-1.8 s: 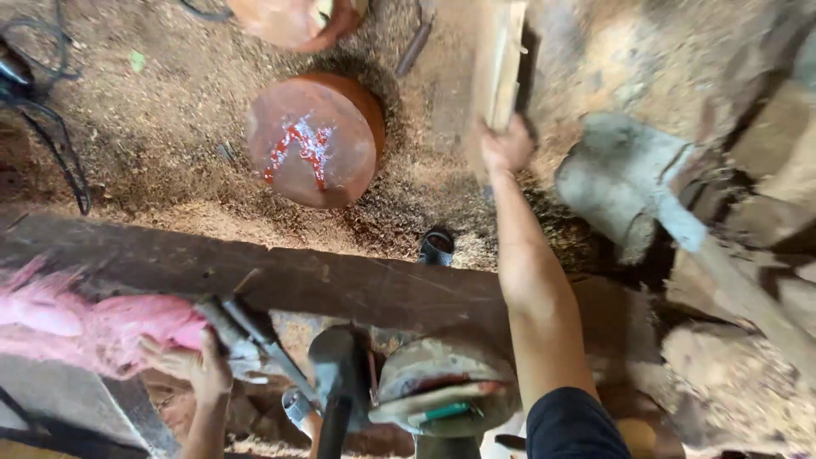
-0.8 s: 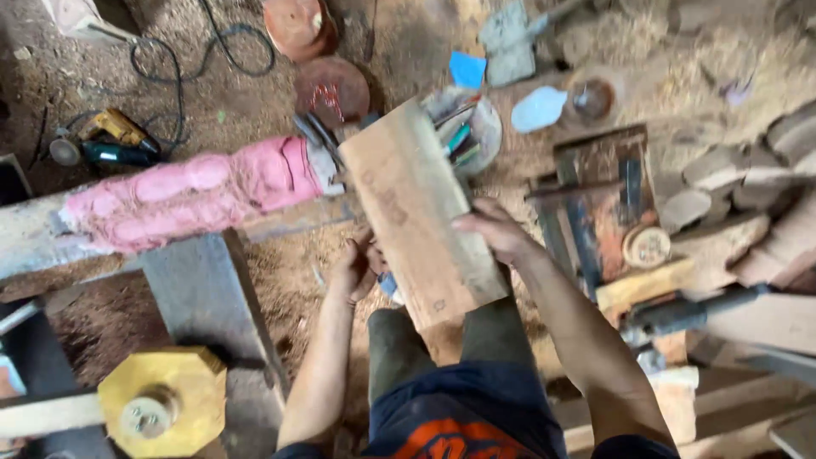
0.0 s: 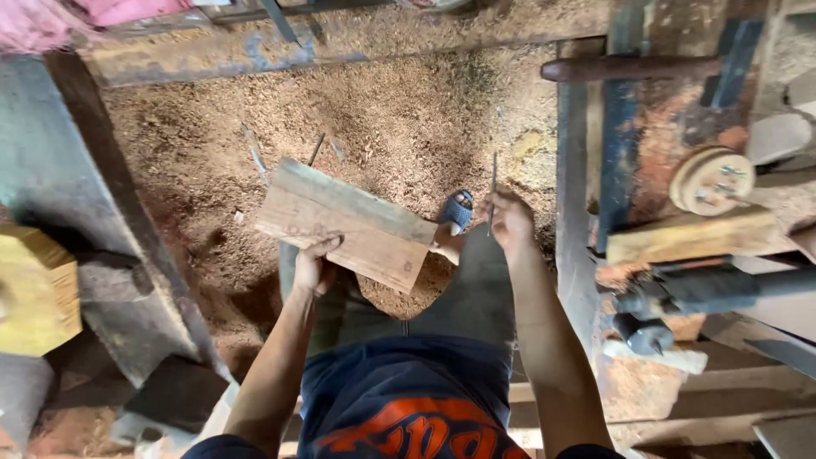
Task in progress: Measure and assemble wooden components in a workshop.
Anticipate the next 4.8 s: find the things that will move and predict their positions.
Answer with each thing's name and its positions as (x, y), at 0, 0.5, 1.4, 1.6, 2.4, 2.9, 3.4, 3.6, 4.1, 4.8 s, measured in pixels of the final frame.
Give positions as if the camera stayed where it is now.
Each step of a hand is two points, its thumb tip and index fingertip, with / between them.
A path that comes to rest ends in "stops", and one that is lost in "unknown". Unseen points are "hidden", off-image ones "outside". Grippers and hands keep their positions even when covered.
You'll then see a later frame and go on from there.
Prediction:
rectangular wooden board: (347, 226) (380, 179) (379, 185) (384, 186) (419, 148) (422, 152) (428, 153) (427, 150) (416, 156) (391, 177)
thin metal rod: (492, 194) (475, 119) (476, 97) (478, 96) (476, 96) (476, 96) (476, 96) (476, 96) (476, 96) (465, 134)
left hand: (334, 239)/(337, 231) (366, 193)/(368, 184) (369, 204)/(369, 193) (376, 204)/(375, 191) (408, 174)/(406, 160) (409, 177)/(403, 162) (416, 175)/(413, 163) (414, 174)/(410, 162) (401, 177)/(398, 170) (385, 197)/(385, 177)
right hand: (493, 192)/(488, 186) (482, 116)/(476, 108) (485, 94)/(474, 89) (490, 80)/(478, 75) (508, 130)/(498, 124) (494, 142)/(489, 124) (492, 141)/(484, 127) (492, 136)/(489, 122) (480, 147)/(473, 132) (471, 136)/(466, 149)

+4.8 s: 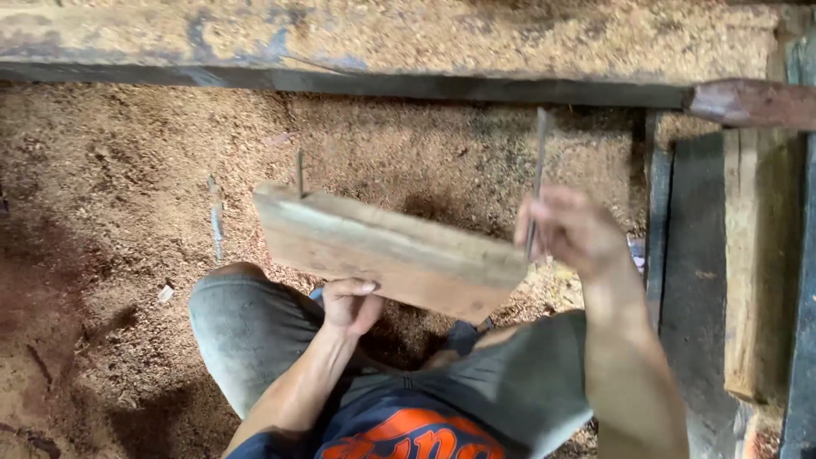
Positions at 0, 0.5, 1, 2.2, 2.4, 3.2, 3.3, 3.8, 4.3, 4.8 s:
rectangular wooden board: (389, 255) (353, 269) (328, 288) (417, 238) (429, 234) (471, 198) (473, 199) (475, 188) (473, 191) (478, 183)
thin metal rod: (535, 185) (537, 263) (518, 316) (538, 195) (551, 177) (570, 124) (574, 123) (579, 107) (576, 112) (572, 102)
left hand: (372, 285)/(379, 253) (341, 300)/(341, 256) (298, 285)/(327, 267) (394, 272)/(397, 262) (408, 266)/(415, 255) (447, 240)/(446, 233) (452, 234)/(451, 225) (450, 229)/(460, 220) (443, 228)/(461, 228) (437, 225)/(452, 225)
right hand: (541, 195)/(529, 218) (503, 274)/(496, 264) (472, 313)/(473, 311) (525, 211)/(510, 214) (529, 207)/(513, 220) (570, 135)/(560, 145) (572, 133)/(562, 142) (581, 120)/(570, 132) (575, 122)/(566, 135) (580, 103)/(574, 111)

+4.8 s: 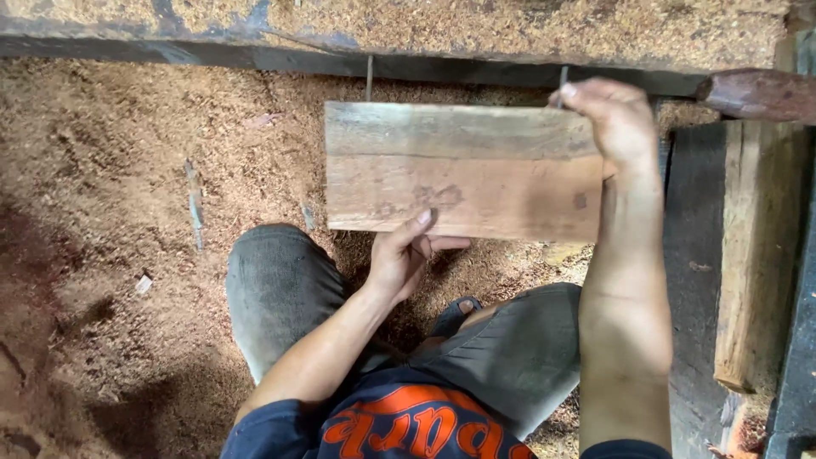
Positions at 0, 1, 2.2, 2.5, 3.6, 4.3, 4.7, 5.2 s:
rectangular wooden board: (464, 171) (478, 156) (474, 139) (469, 154) (468, 153) (481, 135) (484, 138) (493, 138)
hammer with reddish wooden handle: (760, 96) (760, 96) outside (729, 241) (454, 289) (446, 252) (430, 261) (449, 252)
left hand: (421, 215)/(436, 215) (358, 129)/(349, 108) (352, 118)/(360, 108) (349, 124)/(353, 114) (344, 116)/(357, 109) (347, 103)/(355, 89) (350, 109)/(359, 95) (361, 111)/(362, 94)
right hand: (570, 87)/(564, 97) (599, 134)/(605, 116) outside (662, 222)/(648, 245) (455, 247)/(446, 224) (432, 213)/(440, 217) (434, 209)/(438, 210) (468, 208)/(465, 190)

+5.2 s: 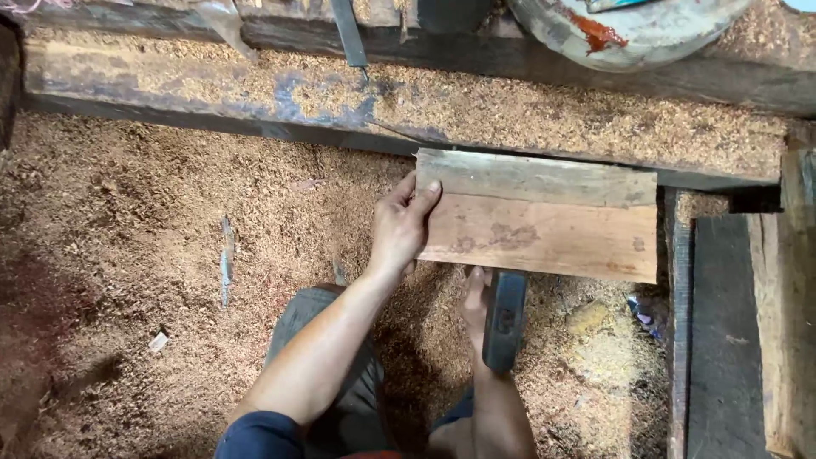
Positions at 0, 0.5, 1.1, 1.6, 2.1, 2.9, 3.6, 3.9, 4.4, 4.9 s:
rectangular wooden board: (537, 215) (513, 198) stops
hammer with reddish wooden handle: (504, 319) (559, 303) (552, 312) (554, 417) (502, 345) outside outside outside stops
bunch of dark metal bars: (348, 32) (348, 32) (348, 32) (348, 32) (348, 32) (348, 32) (348, 32) (348, 32) outside outside
left hand: (435, 189)/(428, 174) (426, 181)/(416, 106) (438, 232)/(439, 153) outside outside (126, 314)/(142, 320) (335, 298)/(321, 301) (226, 361)/(223, 362) (32, 402)/(59, 411) (73, 382)/(100, 393)
right hand: (506, 276)/(504, 259) (534, 281)/(541, 283) (537, 295)/(545, 295) (560, 420)/(560, 448) (482, 339)/(490, 342) outside outside (506, 258)/(509, 234) outside outside

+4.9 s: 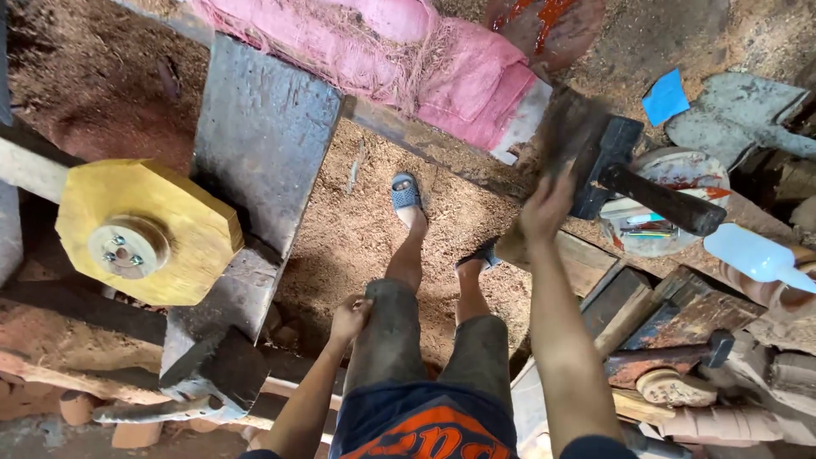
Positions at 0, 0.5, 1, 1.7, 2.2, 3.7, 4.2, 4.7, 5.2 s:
bunch of dark metal bars: (567, 150) (483, 167) (483, 167) (483, 169) (483, 169) hidden hidden hidden hidden
left hand: (370, 298)/(365, 295) (457, 155)/(452, 159) (453, 160)/(436, 160) (343, 314)/(332, 317) (424, 254)/(416, 251) (286, 321)/(298, 308) (208, 281)/(220, 270) (323, 321)/(330, 315) (266, 274)/(270, 269)
right hand: (550, 175)/(555, 169) (494, 189)/(488, 168) (505, 242)/(510, 223) (491, 269)/(495, 255) (556, 358)/(558, 346) (525, 314)/(506, 313) outside outside outside

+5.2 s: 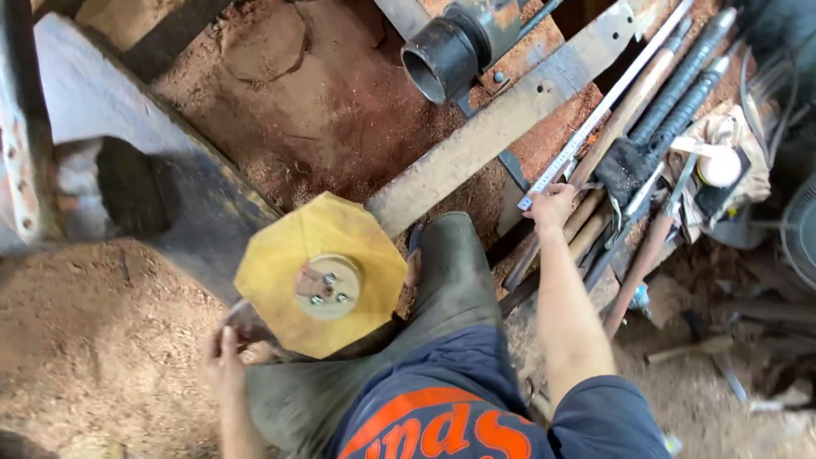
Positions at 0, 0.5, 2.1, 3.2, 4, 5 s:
white measuring tape strip: (606, 105) (561, 252) (253, 299) outside outside outside
rough pale wood chunk: (650, 15) (650, 15) outside outside outside outside
left hand: (225, 331)/(228, 324) (271, 404)/(250, 397) (188, 310)/(181, 301) outside outside outside
right hand: (531, 186)/(553, 182) (432, 338)/(434, 332) (710, 32)/(700, 19) outside outside outside

